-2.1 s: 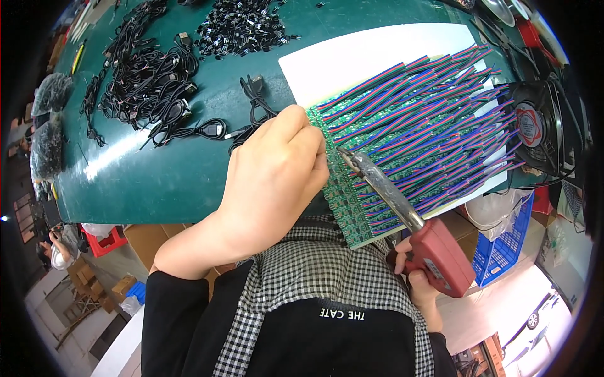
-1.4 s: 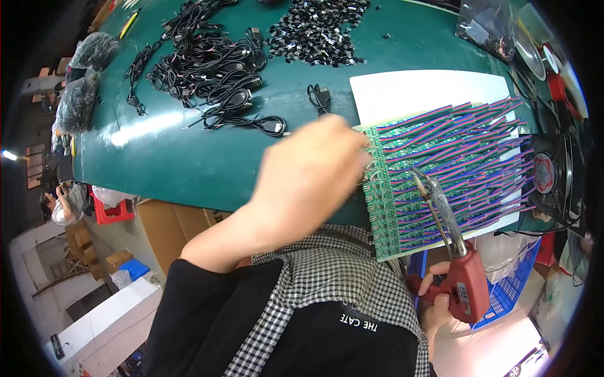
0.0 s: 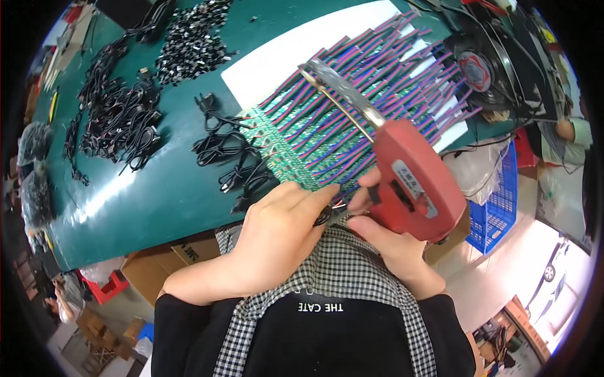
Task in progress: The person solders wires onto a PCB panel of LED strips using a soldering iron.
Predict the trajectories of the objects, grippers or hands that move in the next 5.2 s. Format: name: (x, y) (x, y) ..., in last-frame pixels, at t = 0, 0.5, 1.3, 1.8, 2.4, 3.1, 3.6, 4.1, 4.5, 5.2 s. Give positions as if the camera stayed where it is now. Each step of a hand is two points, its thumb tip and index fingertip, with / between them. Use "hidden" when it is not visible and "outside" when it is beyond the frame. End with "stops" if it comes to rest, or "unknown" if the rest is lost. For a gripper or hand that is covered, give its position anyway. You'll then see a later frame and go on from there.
red soldering gun: (398, 156) (400, 161) (405, 221) (402, 223) (406, 218) (402, 227) (425, 207) (424, 202) (425, 202) (419, 220)
bundled black USB cable: (324, 215) (310, 224) (267, 173) (276, 170) (273, 174) hidden hidden (259, 195) stops
bundled black USB cable: hidden hidden hidden hidden hidden hidden hidden (173, 132) (189, 134) (189, 134)
bundled black USB cable: hidden hidden hidden hidden hidden hidden hidden (151, 141) (142, 148) (203, 165)
bundled black USB cable: hidden hidden hidden hidden hidden hidden hidden (175, 165) (174, 156) (154, 148)
left hand: (316, 221)/(331, 189) (339, 228)/(339, 211) (269, 164)/(266, 158) (272, 162)/(269, 159) (271, 163)/(271, 158) (276, 167)/(275, 160) (282, 168)/(280, 160) (154, 174)/(157, 155) (143, 134)/(138, 133) (277, 177)/(279, 168)
right hand: (351, 213)/(364, 168) (349, 211)/(359, 170) (379, 259)/(385, 220) (373, 257)/(385, 223) (388, 259)/(387, 209) (377, 261)/(387, 226) (413, 247)/(405, 209) (415, 245)/(405, 207) (416, 246)/(407, 208) (402, 265)/(400, 218)

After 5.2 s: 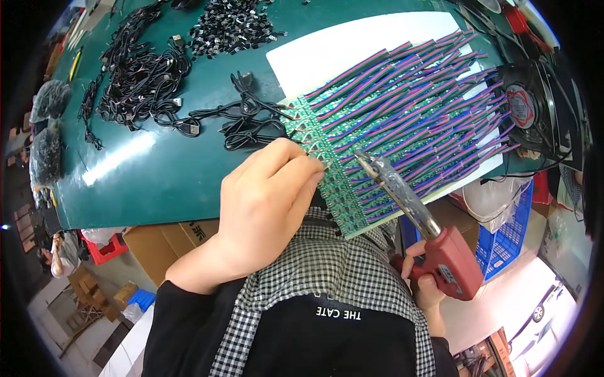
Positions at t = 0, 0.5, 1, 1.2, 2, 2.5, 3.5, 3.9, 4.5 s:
red soldering gun: (441, 243) (430, 242) (425, 243) (421, 244) (425, 249) (423, 249) (444, 237) (442, 234) (447, 241)
bundled black USB cable: (228, 147) (295, 178) (296, 188) (294, 188) hidden hidden hidden (277, 179) hidden
bundled black USB cable: (176, 123) (176, 123) (176, 123) (176, 123) (176, 123) (176, 123) (176, 123) (180, 132) (267, 204)
left hand: (311, 176)/(316, 168) (303, 183)/(317, 169) (298, 194)/(317, 169) (297, 196)/(317, 169) (299, 191)/(320, 169) (304, 197)/(323, 175) (305, 195)/(318, 180) (160, 117)/(159, 119) (263, 178)/(262, 166)
right hand: (417, 286)/(422, 237) (411, 284)/(414, 230) (391, 280)/(403, 244) (389, 277)/(405, 240) (398, 285)/(414, 238) (392, 282)/(408, 244) (430, 277)/(419, 243) (430, 275)/(421, 239) (433, 280)/(424, 240)

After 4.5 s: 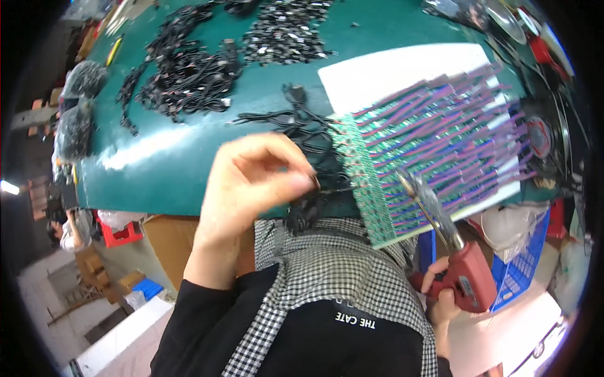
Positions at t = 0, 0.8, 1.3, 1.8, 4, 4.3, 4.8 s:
red soldering gun: (462, 257) (478, 214) (454, 232) (462, 214) (446, 267) (448, 267) (438, 270)
bundled black USB cable: (304, 207) (377, 244) (377, 249) (379, 247) hidden hidden hidden
left hand: (304, 183)/(304, 172) (395, 262)/(396, 255) (393, 259)/(395, 251) (393, 252)/(396, 246) (349, 186)/(348, 187) (352, 194)/(352, 189) (350, 194)/(355, 188)
right hand: (446, 292)/(441, 257) (427, 256)/(441, 226) (414, 254)/(436, 222) (412, 254)/(429, 222) (413, 289)/(425, 268) (428, 300)/(432, 256) (407, 299)/(426, 263)

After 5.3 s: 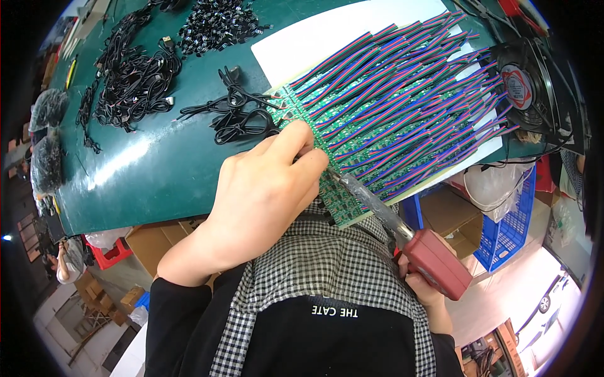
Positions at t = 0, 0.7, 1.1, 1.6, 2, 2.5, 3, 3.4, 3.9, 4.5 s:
red soldering gun: (421, 246) (458, 232) (460, 229) (458, 232) (460, 232) (446, 194) (443, 191) (436, 191) (425, 182) (439, 185)
bundled black USB cable: (205, 108) (205, 108) (205, 108) (175, 127) (171, 152) (345, 233) (342, 234) (343, 235) (350, 234) (326, 236)
right hand: (395, 282)/(412, 233) (438, 271)/(435, 230) (439, 266)/(443, 228) (438, 273)/(435, 228) (433, 267)/(440, 232) (386, 242)/(400, 205) (381, 241)/(400, 205) (378, 235)/(393, 198) (378, 232)/(398, 186) (379, 240)/(393, 199)

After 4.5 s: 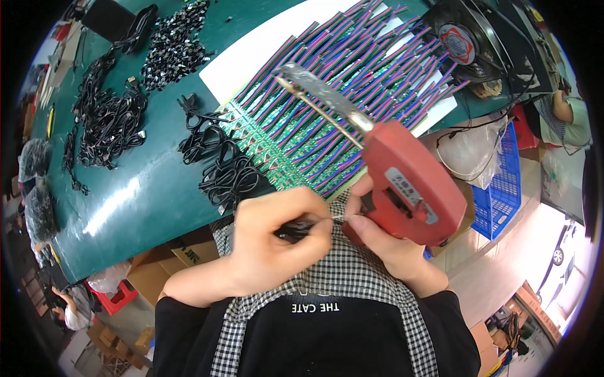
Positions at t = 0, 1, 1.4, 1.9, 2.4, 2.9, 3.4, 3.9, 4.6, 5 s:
red soldering gun: (392, 156) (405, 225) (414, 224) (415, 224) (409, 230) (427, 219) (435, 200) (435, 199) (443, 197) (406, 158)
bundled black USB cable: (295, 229) (278, 184) (278, 184) (274, 192) hidden hidden hidden (257, 189) (257, 189) hidden
bundled black USB cable: hidden hidden hidden hidden hidden hidden (115, 123) (120, 114) (87, 124) (274, 217)
left hand: (321, 221)/(318, 219) (273, 178)/(272, 173) (272, 177)/(271, 172) (280, 181)/(276, 177) (277, 184)/(276, 179) (277, 184)/(275, 178) (255, 170)/(255, 163) (151, 127)/(150, 119) (60, 116)/(61, 108) (316, 221)/(315, 218)
right hand: (346, 223)/(349, 180) (381, 258)/(388, 220) (381, 264)/(392, 224) (390, 265)/(392, 223) (387, 269)/(394, 225) (404, 266)/(397, 224) (425, 245)/(420, 205) (424, 241)/(418, 205) (423, 241)/(426, 198) (344, 229)/(358, 183)

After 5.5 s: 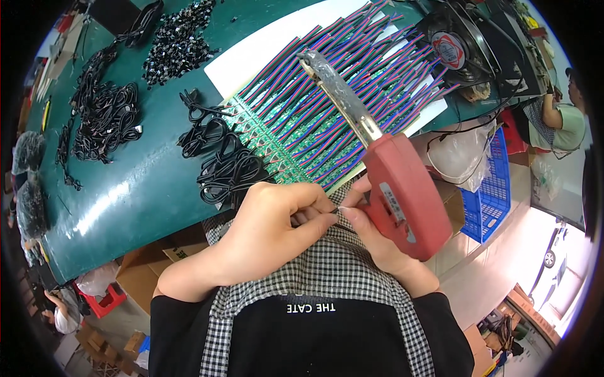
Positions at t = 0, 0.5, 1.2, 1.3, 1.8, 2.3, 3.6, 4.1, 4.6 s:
red soldering gun: (391, 165) (396, 153) (406, 139) (412, 150) (393, 150) (394, 149) (401, 225) (411, 222) (415, 221)
bundled black USB cable: (300, 219) (302, 218) (296, 225) (294, 222) (302, 223) (297, 222) hidden hidden (260, 193)
left hand: (327, 217)/(324, 218) (331, 220)/(331, 214) (329, 225)/(330, 219) (331, 220)/(335, 223) (334, 215)/(333, 214) (329, 211)/(325, 205) (275, 180)/(273, 174) (275, 180)/(273, 174) (272, 185)/(273, 176)
right hand: (341, 211)/(370, 155) (348, 211)/(364, 161) (367, 203)/(378, 165) (359, 209)/(377, 166) (349, 208)/(362, 167) (348, 209)/(355, 170) (386, 264)/(391, 216) (389, 261)/(396, 213) (399, 263)/(393, 214)

